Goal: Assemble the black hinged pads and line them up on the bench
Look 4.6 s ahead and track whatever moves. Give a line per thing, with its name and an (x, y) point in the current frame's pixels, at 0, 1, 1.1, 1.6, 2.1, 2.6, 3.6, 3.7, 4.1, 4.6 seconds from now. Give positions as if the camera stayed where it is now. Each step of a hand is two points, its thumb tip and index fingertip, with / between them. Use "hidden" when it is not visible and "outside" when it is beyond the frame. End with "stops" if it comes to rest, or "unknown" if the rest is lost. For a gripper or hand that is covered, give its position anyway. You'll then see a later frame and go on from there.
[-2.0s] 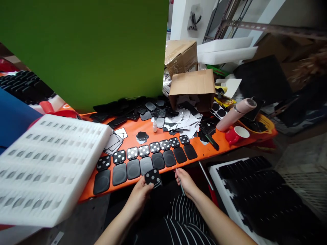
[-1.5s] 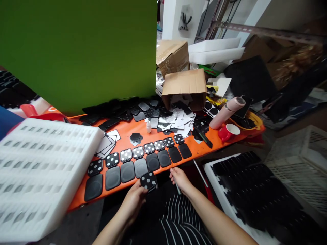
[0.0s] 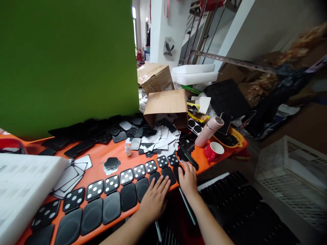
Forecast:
small white glue bottle: (128, 148) (141, 155) (156, 157) (183, 152) (182, 153) (182, 152) (186, 154) (185, 154) (183, 155) (173, 155)
left hand: (163, 199)/(172, 181) (169, 203)/(172, 184) (169, 203)/(171, 182) (180, 198)/(181, 177) (179, 195)/(181, 177) stops
right hand: (180, 168)/(181, 161) (142, 148)/(140, 150) (157, 148)/(156, 149) (181, 148)/(179, 150) (181, 149)/(178, 150) (181, 148)/(178, 150) (184, 149)/(182, 152) unknown

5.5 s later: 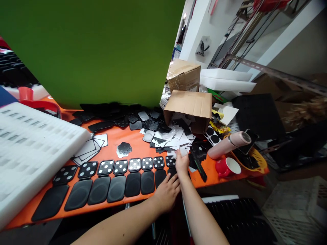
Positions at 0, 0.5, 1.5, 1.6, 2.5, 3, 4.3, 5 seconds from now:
small white glue bottle: (181, 152) (170, 156) (167, 155) (167, 155) (155, 156) (149, 157) (128, 160) (123, 157)
left hand: (180, 200)/(184, 184) (174, 201)/(177, 184) unknown
right hand: (179, 150)/(180, 150) (168, 153)/(167, 154) (165, 151)/(165, 153) (166, 151)/(166, 152) (153, 153)/(153, 155) (147, 154)/(147, 156) (123, 158)/(125, 160) (118, 155)/(122, 157)

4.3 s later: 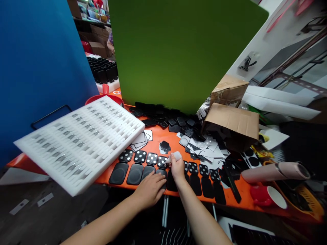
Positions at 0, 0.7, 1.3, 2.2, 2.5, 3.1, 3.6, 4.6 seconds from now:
small white glue bottle: (175, 157) (172, 154) (162, 153) (151, 150) (150, 149) (149, 146) (136, 149) (136, 144)
left hand: (164, 190)/(169, 181) (160, 189)/(166, 181) (160, 192)/(167, 181) (139, 179)/(144, 171) (138, 180)/(144, 171) (130, 178)/(135, 169) (122, 179)/(130, 169) (122, 178)/(129, 169)
right hand: (172, 154)/(170, 157) (170, 150)/(169, 153) (158, 150)/(159, 152) (146, 147)/(147, 150) (146, 146)/(146, 149) (145, 143)/(144, 146) (130, 147)/(133, 149) (129, 143)/(132, 146)

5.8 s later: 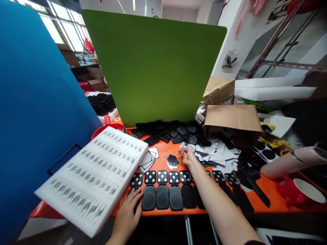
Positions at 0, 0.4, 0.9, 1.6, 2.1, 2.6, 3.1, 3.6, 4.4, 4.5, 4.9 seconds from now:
thin black square liner: hidden (172, 159) (173, 160) (239, 191) (238, 178) (236, 178) stops
left hand: (140, 205)/(143, 193) (141, 204)/(144, 193) (143, 202)/(145, 192) (222, 211)/(225, 208) (252, 224)/(245, 197) (253, 229)/(244, 197) (254, 227)/(245, 197) (254, 227)/(245, 197) (252, 228)/(244, 199) (251, 227)/(245, 198) (252, 230)/(244, 199)
right hand: (185, 146)/(181, 147) (178, 160)/(178, 158) (175, 161)/(177, 162) (241, 195)/(247, 202) (240, 178)/(245, 184) (238, 178)/(242, 183) (236, 178)/(240, 183) (233, 177)/(237, 180) (237, 187)/(229, 180) stops

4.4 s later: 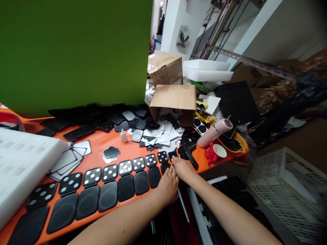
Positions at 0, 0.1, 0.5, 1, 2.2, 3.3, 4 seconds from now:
small stack of black and grey liners: hidden hidden hidden (110, 155) (121, 183) (164, 189) (164, 191)
thin black square liner: hidden hidden hidden hidden (124, 176) (162, 158) (162, 157)
left hand: (181, 195)/(180, 173) (180, 195)/(180, 171) (181, 197)/(179, 173) (115, 156)/(112, 150) (120, 181)/(125, 175) (163, 186)/(163, 186) (163, 187)/(163, 185)
right hand: (175, 164)/(170, 159) (178, 162)/(171, 158) (176, 164)/(170, 158) (173, 157)/(169, 154) (131, 174)/(136, 176) (165, 155)/(167, 158) (165, 155)/(167, 158)

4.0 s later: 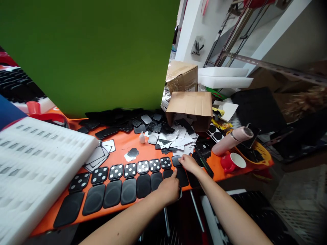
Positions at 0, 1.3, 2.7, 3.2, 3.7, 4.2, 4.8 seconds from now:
small stack of black and grey liners: (179, 193) (167, 193) (161, 190) (172, 185) stops
thin black square liner: hidden (169, 187) (166, 176) (165, 163) stops
left hand: (178, 190)/(178, 188) (170, 181)/(167, 186) (163, 186)/(164, 178) (170, 183)/(172, 184) stops
right hand: (179, 159)/(181, 162) (175, 183)/(174, 186) (171, 176)/(173, 180) (169, 160)/(171, 164) stops

